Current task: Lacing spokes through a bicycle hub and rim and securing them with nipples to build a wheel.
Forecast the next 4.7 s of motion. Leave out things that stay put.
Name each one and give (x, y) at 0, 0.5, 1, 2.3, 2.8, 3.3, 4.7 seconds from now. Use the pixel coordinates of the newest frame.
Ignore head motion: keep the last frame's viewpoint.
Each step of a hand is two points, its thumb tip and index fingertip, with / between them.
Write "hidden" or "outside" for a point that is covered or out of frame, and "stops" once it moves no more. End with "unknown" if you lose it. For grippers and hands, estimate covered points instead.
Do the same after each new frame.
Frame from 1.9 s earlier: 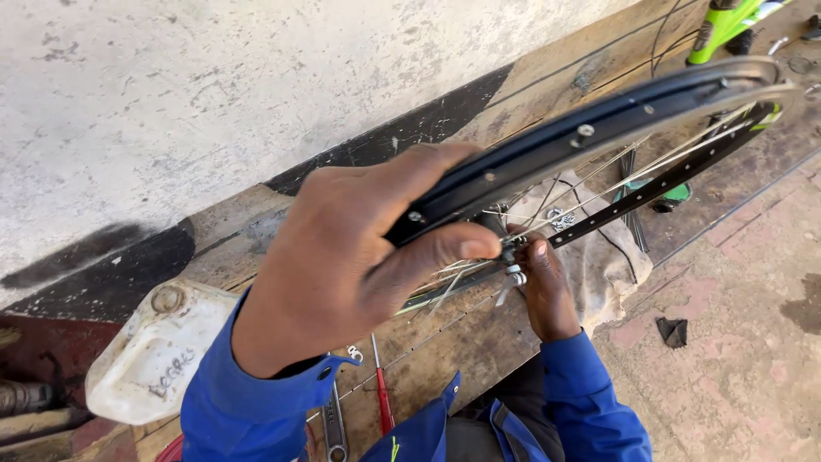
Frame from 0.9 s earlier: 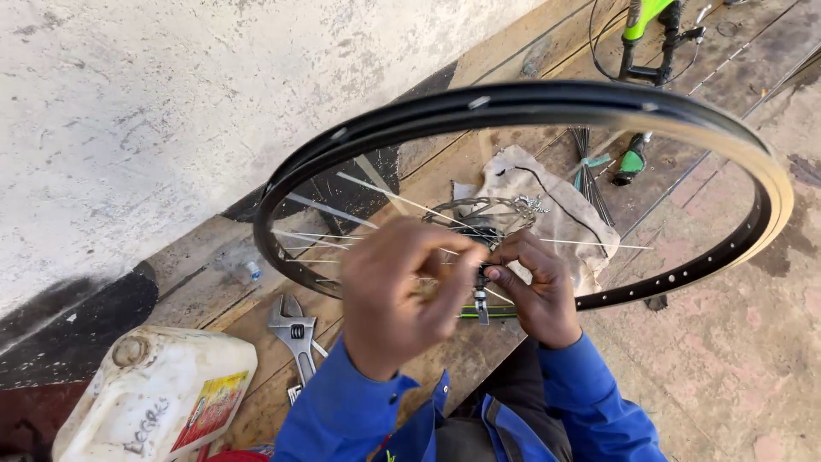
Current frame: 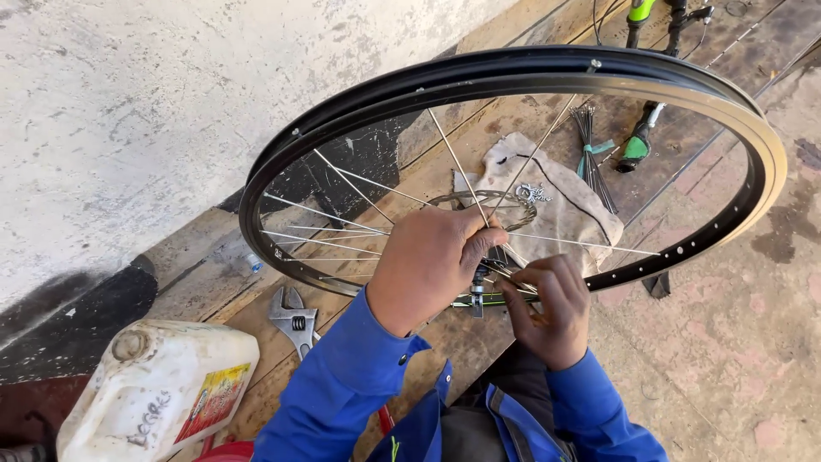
left hand: (500, 226)/(493, 233) (494, 223)/(492, 227) (498, 229)/(493, 238) (484, 237)/(486, 236) (483, 240)/(483, 240) (477, 231)/(477, 233) (506, 232)/(501, 225)
right hand: (499, 279)/(515, 273) (517, 263)/(520, 268) (571, 235)/(561, 251) (509, 248)/(499, 252) (503, 250)/(504, 254) (554, 235)/(558, 243) (623, 178)/(658, 180)

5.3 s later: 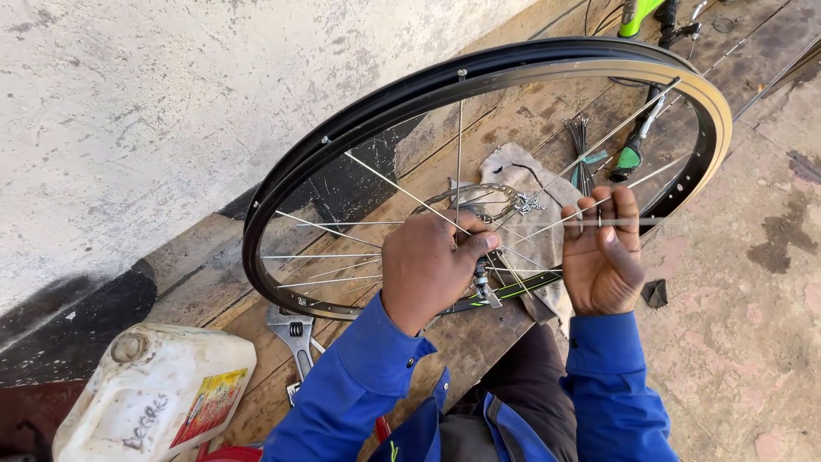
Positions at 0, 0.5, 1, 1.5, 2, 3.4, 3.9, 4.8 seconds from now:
black bicycle wheel: (480, 221) (484, 230) (485, 228) (481, 225) (477, 213) (458, 187) (470, 182) (457, 183)
silver spoke: (590, 223) (583, 241) (609, 195) (593, 184) (566, 124) (530, 101) (482, 81) (505, 95)
left hand: (486, 236)/(486, 236) (491, 241)/(488, 240) (501, 238)/(493, 241) (485, 228)/(484, 235) (492, 216)/(486, 222) (480, 180)/(464, 204) (479, 167)/(470, 194) (472, 193)/(461, 190)
right hand: (605, 242)/(622, 190) (604, 198)/(640, 223) (611, 178)/(677, 162) (596, 182)/(587, 176) (544, 157)/(534, 150) (519, 114)/(523, 72) (487, 111)/(489, 80) (456, 172)/(446, 154)

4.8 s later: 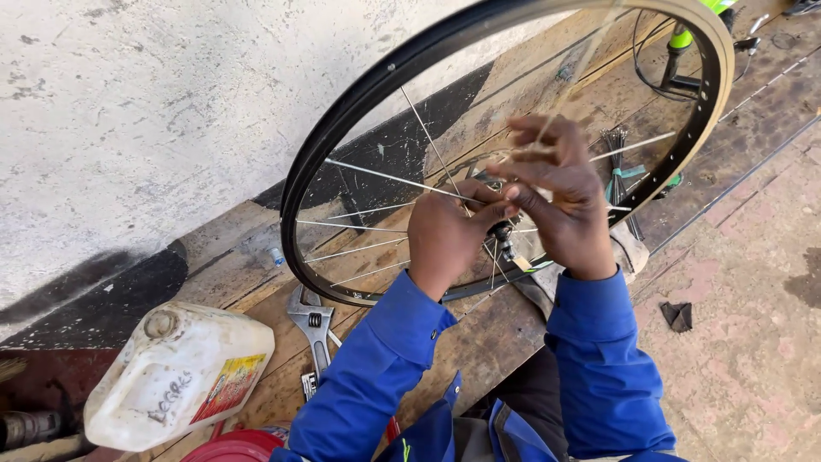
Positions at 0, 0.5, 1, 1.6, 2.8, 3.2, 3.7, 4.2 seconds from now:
black bicycle wheel: (494, 193) (506, 212) (509, 224) (468, 194) (472, 222) (529, 191) (522, 178) (539, 215)
silver spoke: (558, 109) (620, 159) (583, 174) (494, 151) hidden hidden hidden hidden
left hand: (509, 204)/(498, 200) (520, 230)/(506, 223) (532, 312)/(477, 257) (427, 241)/(412, 192) (513, 266)/(521, 260) (542, 235)/(526, 263) (548, 248)/(525, 275) (572, 279)/(543, 291)
right hand: (499, 184)/(489, 164) (533, 199)/(576, 182) (564, 207)/(549, 213) (493, 178)/(498, 194) (474, 215)/(467, 211) (572, 205)/(577, 205) (553, 224)/(558, 231) (549, 240)/(561, 244)

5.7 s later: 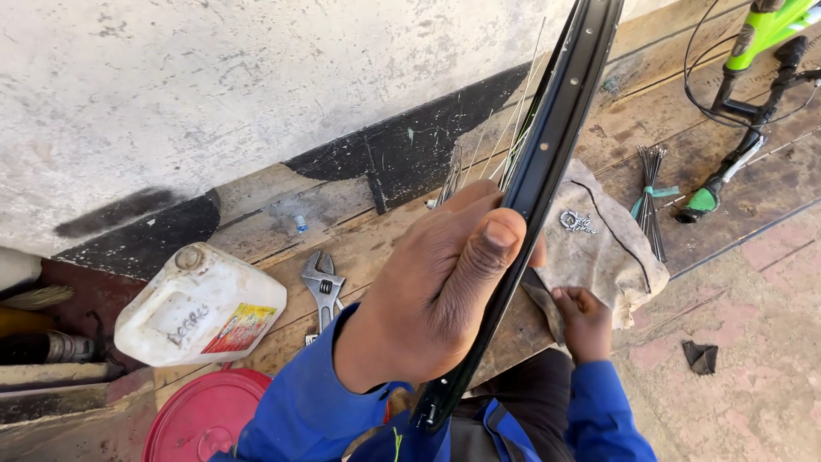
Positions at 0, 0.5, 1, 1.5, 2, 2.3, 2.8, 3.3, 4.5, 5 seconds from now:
black bicycle wheel: (500, 218) (571, 210) (560, 226) (507, 203) (512, 224) (525, 227) (510, 222) (515, 224) stops
small silver spoke nipple: hidden (611, 232) (604, 211) hidden hidden hidden hidden hidden hidden hidden
left hand: (500, 225)/(525, 276) (593, 221)/(603, 271) (594, 225)/(579, 285) (551, 198)/(564, 251) (571, 226)/(569, 277) (590, 236)/(575, 281) (576, 221)/(559, 282) (562, 223)/(557, 273) (611, 222)/(629, 215) (620, 230)/(642, 218)
right hand: (555, 292)/(555, 296) (619, 246)/(621, 238) (610, 224)/(627, 209) (558, 205)/(602, 212) (584, 237)/(604, 230) (604, 248)/(606, 238) (629, 234)/(595, 239) (634, 236)/(632, 243) (671, 231)/(669, 218) (667, 226)/(684, 212)

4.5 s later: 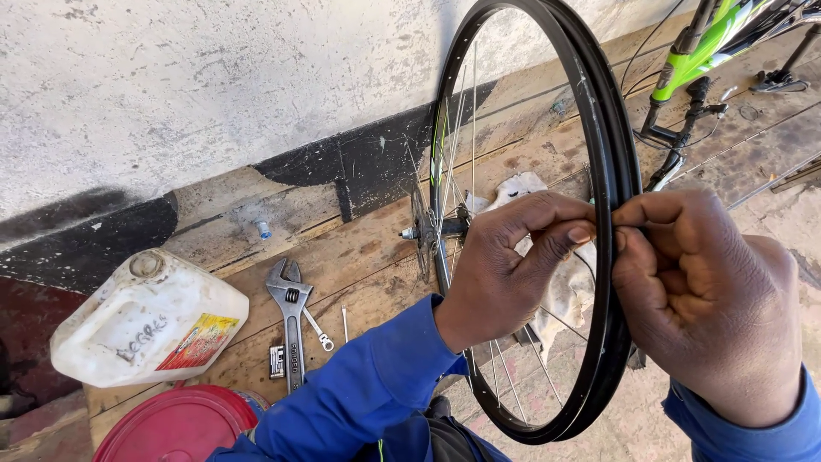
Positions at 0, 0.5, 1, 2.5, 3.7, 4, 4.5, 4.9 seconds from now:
black bicycle wheel: (500, 228) (503, 227) (505, 228) (505, 235) (511, 234) (518, 237) (520, 238) (505, 230)
small silver spoke nipple: hidden hidden hidden hidden (605, 244) (605, 248) (597, 238) (475, 333)
left hand: (586, 227)/(598, 221) (594, 233)/(608, 224) (594, 233)/(609, 233) (587, 237)/(610, 243) (589, 231)/(627, 225) (594, 233)/(619, 238) (581, 224)/(619, 219) (569, 216)/(545, 188)
right hand: (631, 235)/(629, 224) (629, 230)/(642, 219) (627, 233)/(634, 224) (613, 229)/(632, 227) (631, 234)/(650, 212) (630, 242)/(650, 219) (625, 231)/(640, 222) (583, 211)/(588, 188)

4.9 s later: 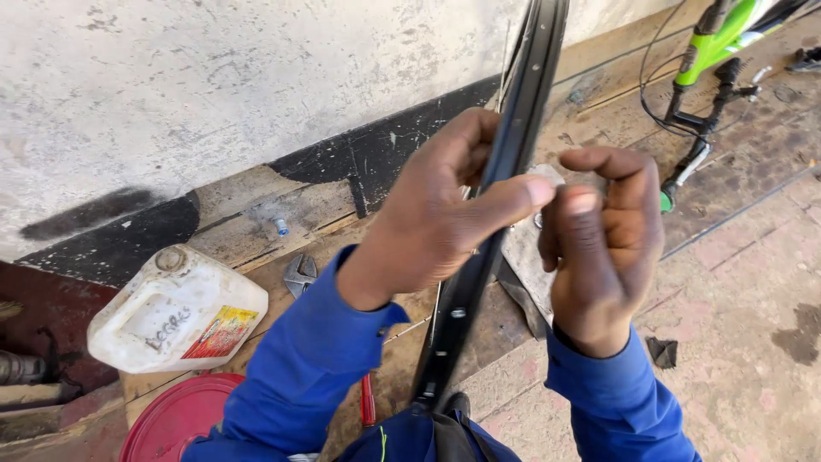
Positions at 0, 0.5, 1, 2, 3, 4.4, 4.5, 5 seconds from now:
black bicycle wheel: (488, 212) (457, 217) (433, 223) (437, 240) (444, 245) (432, 255) stops
small silver spoke nipple: (458, 313) (413, 327) (378, 338) (388, 356) (397, 371) (382, 374) stops
left hand: (547, 194)/(528, 169) (435, 254)/(448, 236) (423, 215)/(447, 133) (450, 235)/(472, 229) (461, 249)/(469, 240) (445, 246)/(450, 246) stops
right hand: (568, 191)/(577, 169) (478, 200)/(474, 208) (440, 227)/(437, 229) (546, 300)/(543, 280) (518, 306)/(507, 306) (479, 213)/(484, 195) (474, 215)/(484, 202) (470, 230)/(500, 237)

